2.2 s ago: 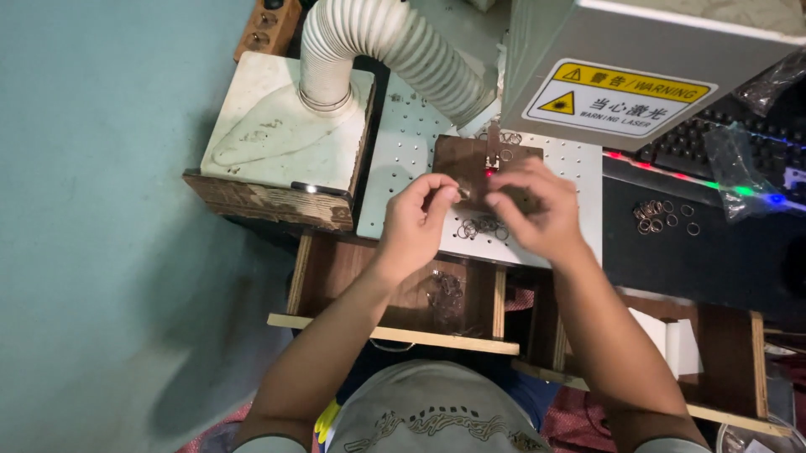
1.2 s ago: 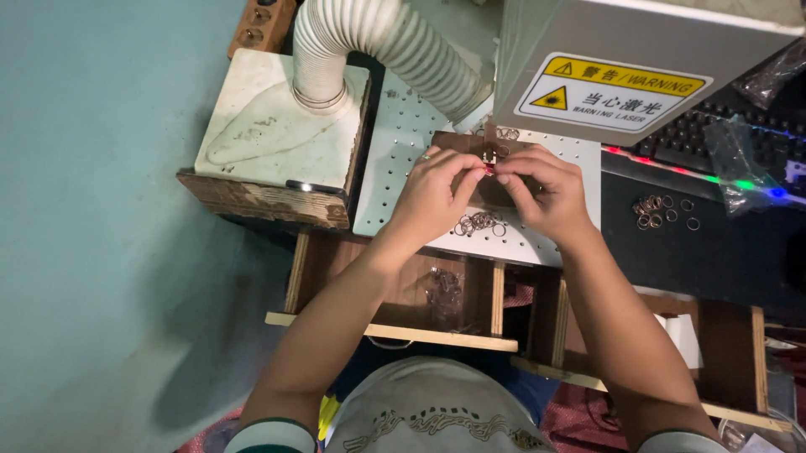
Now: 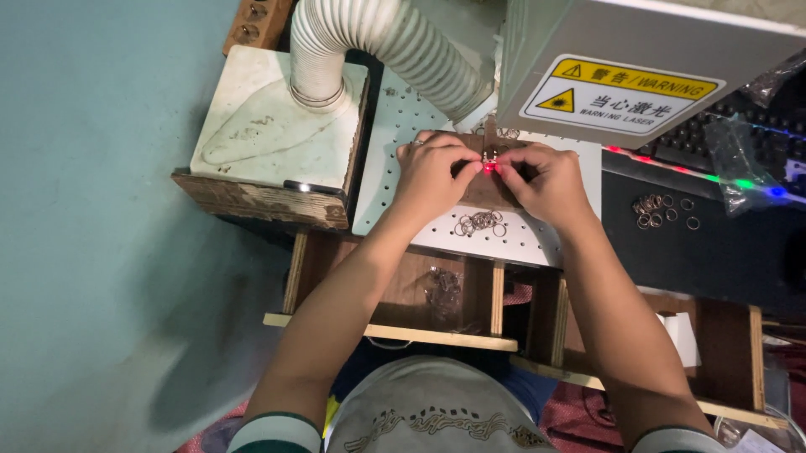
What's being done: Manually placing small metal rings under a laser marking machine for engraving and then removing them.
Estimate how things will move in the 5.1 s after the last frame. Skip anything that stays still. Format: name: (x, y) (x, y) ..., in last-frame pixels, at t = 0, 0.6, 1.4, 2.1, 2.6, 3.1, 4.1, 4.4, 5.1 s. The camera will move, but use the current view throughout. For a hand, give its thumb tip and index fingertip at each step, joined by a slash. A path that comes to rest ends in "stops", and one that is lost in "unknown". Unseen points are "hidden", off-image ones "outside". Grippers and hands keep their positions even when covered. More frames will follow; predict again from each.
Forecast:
small metal ring: (489, 167) (487, 167) (487, 167) (487, 167) (487, 167) (487, 166) (502, 149) stops
small metal ring: hidden hidden hidden hidden hidden hidden (455, 212) (470, 196) (489, 167)
left hand: (476, 166)/(476, 163) (458, 178)/(445, 150) (445, 205)/(431, 155) (445, 206)/(430, 155) (447, 197)/(425, 149) (450, 209)/(438, 169) (454, 214)/(455, 214) (461, 196)/(468, 193) (478, 164)/(478, 158)
right hand: (501, 166)/(498, 162) (517, 195)/(539, 154) (515, 216)/(532, 172) (515, 217)/(532, 173) (517, 220)/(539, 171) (490, 172)/(494, 155) (535, 151)/(537, 147) (473, 203)/(476, 195) (507, 171)/(499, 166)

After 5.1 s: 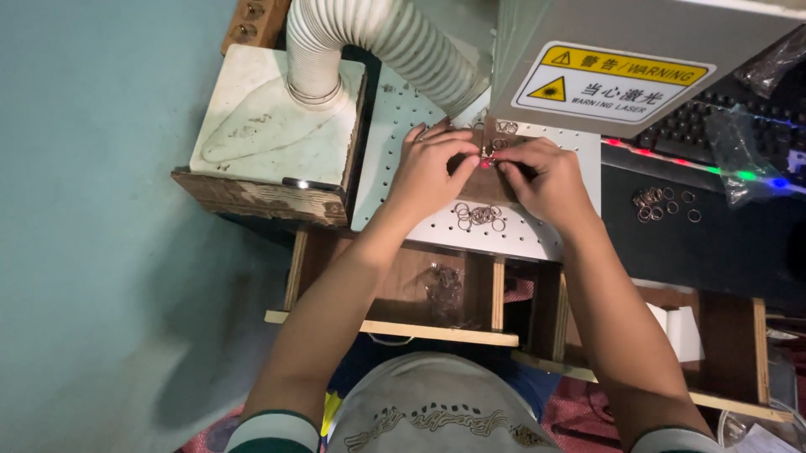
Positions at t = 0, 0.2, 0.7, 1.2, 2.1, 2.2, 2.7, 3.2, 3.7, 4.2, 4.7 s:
small metal ring: hidden hidden hidden hidden hidden hidden hidden hidden hidden (455, 190) (480, 175)
left hand: (476, 159)/(476, 153) (474, 158)/(476, 156) (477, 160)/(480, 157) (456, 204)/(428, 136) (448, 202)/(429, 149) (448, 203)/(429, 150) (449, 203)/(430, 150) (447, 203)/(425, 145) (456, 212)/(451, 218) (450, 192)/(459, 194) (467, 176)/(475, 172)
right hand: (505, 165)/(496, 160) (505, 162)/(501, 153) (498, 161)/(495, 156) (509, 216)/(529, 158) (511, 210)/(529, 157) (511, 211)/(528, 157) (511, 210)/(528, 157) (520, 208)/(539, 156) (493, 166)/(491, 154) (508, 147)/(508, 136) (484, 180)/(486, 179)

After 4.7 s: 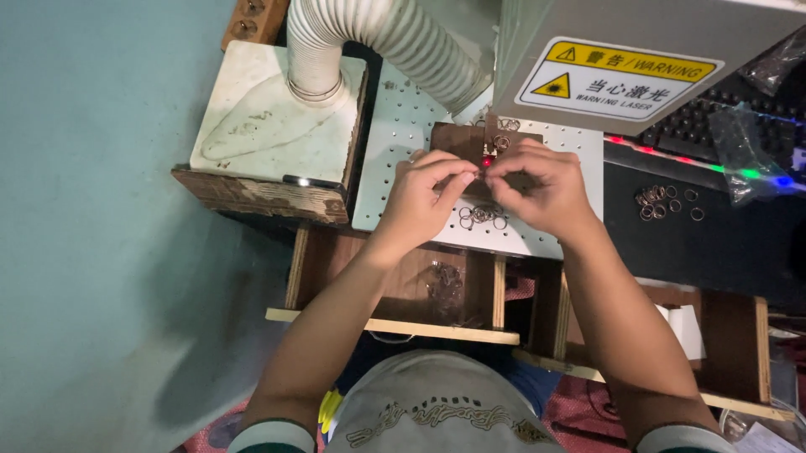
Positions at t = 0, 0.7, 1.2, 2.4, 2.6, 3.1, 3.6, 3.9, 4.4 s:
small metal ring: (482, 174) (490, 158) (489, 160) (489, 160) (489, 160) (489, 160) (486, 157) (503, 132) hidden
left hand: (470, 174)/(477, 170) (481, 157)/(485, 154) (466, 188)/(440, 135) (449, 200)/(431, 144) (449, 200)/(431, 146) (450, 206)/(428, 143) (475, 230)/(473, 220) (471, 217)/(467, 218) (464, 196)/(471, 192)
right hand: (487, 178)/(488, 177) (501, 158)/(498, 154) (526, 192)/(548, 150) (511, 210)/(532, 162) (512, 211)/(533, 162) (516, 208)/(537, 160) (496, 162)/(496, 156) (514, 141)/(513, 133) (489, 190)/(491, 177)

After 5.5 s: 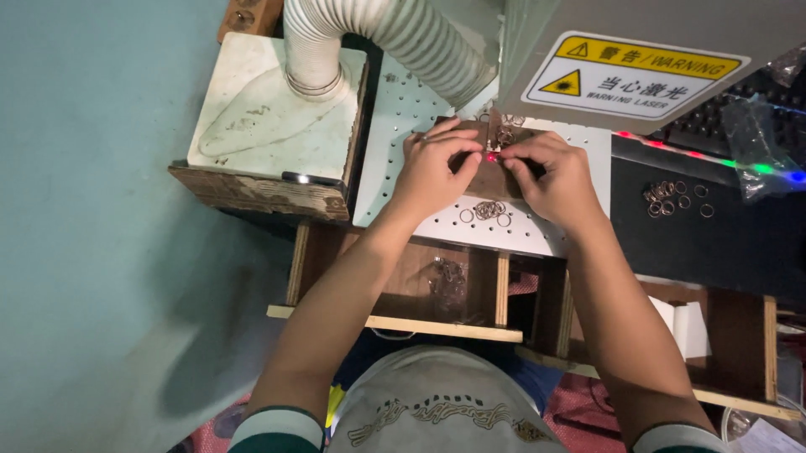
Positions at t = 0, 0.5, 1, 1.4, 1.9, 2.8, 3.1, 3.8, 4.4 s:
small metal ring: (491, 156) (492, 155) (490, 152) (492, 155) (492, 155) (492, 155) (492, 155) (492, 146) (541, 270)
left hand: (478, 159)/(481, 152) (479, 159)/(483, 152) (483, 155)/(484, 151) (459, 197)/(432, 135) (458, 197)/(433, 139) (456, 198)/(433, 141) (458, 199)/(433, 141) (440, 171)/(428, 141) (533, 277)/(540, 264)
right hand: (506, 158)/(502, 157) (506, 156)/(503, 151) (502, 156)/(499, 148) (514, 210)/(534, 161) (520, 204)/(535, 159) (518, 204)/(535, 159) (520, 206)/(536, 158) (490, 155)/(495, 150) (542, 276)/(565, 266)

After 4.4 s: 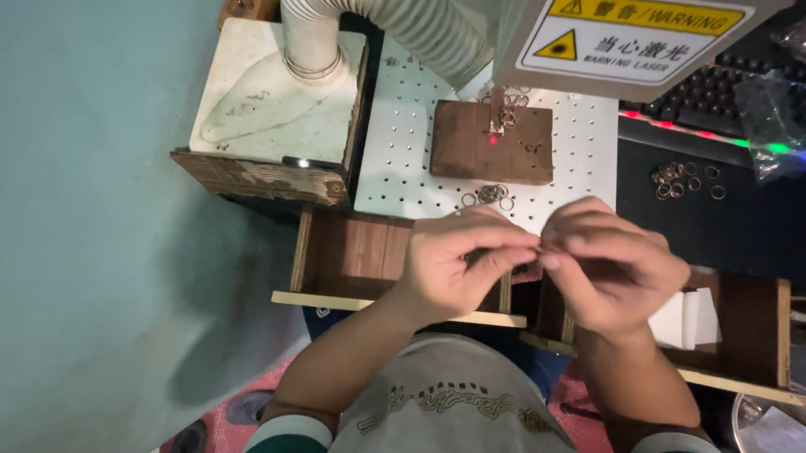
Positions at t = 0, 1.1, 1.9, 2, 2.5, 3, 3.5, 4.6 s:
small metal ring: (539, 248) (511, 118) hidden hidden hidden hidden hidden hidden
small metal ring: (470, 199) (471, 199) (479, 173) (482, 169) (489, 161) (503, 133) (501, 133) (510, 142)
left hand: (530, 255)/(537, 241) (467, 208)/(469, 203) (462, 170)/(472, 170) (464, 170)/(473, 167) (478, 169)/(485, 167) (470, 168)/(461, 148) (465, 164)/(460, 148) (461, 164)/(458, 149)
right hand: (540, 255)/(563, 243) (521, 121)/(516, 116) (481, 182)/(488, 174) (485, 173)/(492, 169) (488, 169)/(496, 155) (513, 144)/(509, 135) (511, 138)/(514, 134) (523, 146)/(521, 138)

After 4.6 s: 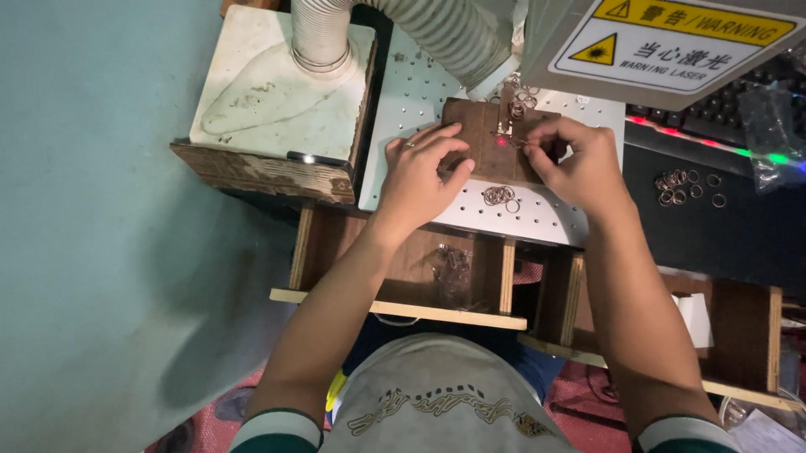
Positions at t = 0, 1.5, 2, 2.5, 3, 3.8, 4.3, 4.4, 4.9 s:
small metal ring: (519, 143) (504, 139) (502, 140) (502, 140) (502, 140) (502, 140) (504, 137) (504, 135) hidden
left hand: (469, 164)/(466, 150) (493, 139)/(495, 136) (463, 185)/(438, 123) (456, 180)/(441, 133) (455, 180)/(440, 134) (457, 181)/(439, 133) (457, 184)/(441, 129) (458, 174)/(445, 130) (507, 201)/(501, 203)
right hand: (532, 149)/(530, 141) (512, 139)/(514, 134) (532, 190)/(552, 143) (532, 190)/(549, 142) (530, 190)/(549, 142) (532, 186)/(558, 138) (508, 139)/(506, 131) (510, 133)/(512, 130) (537, 115)/(536, 106)

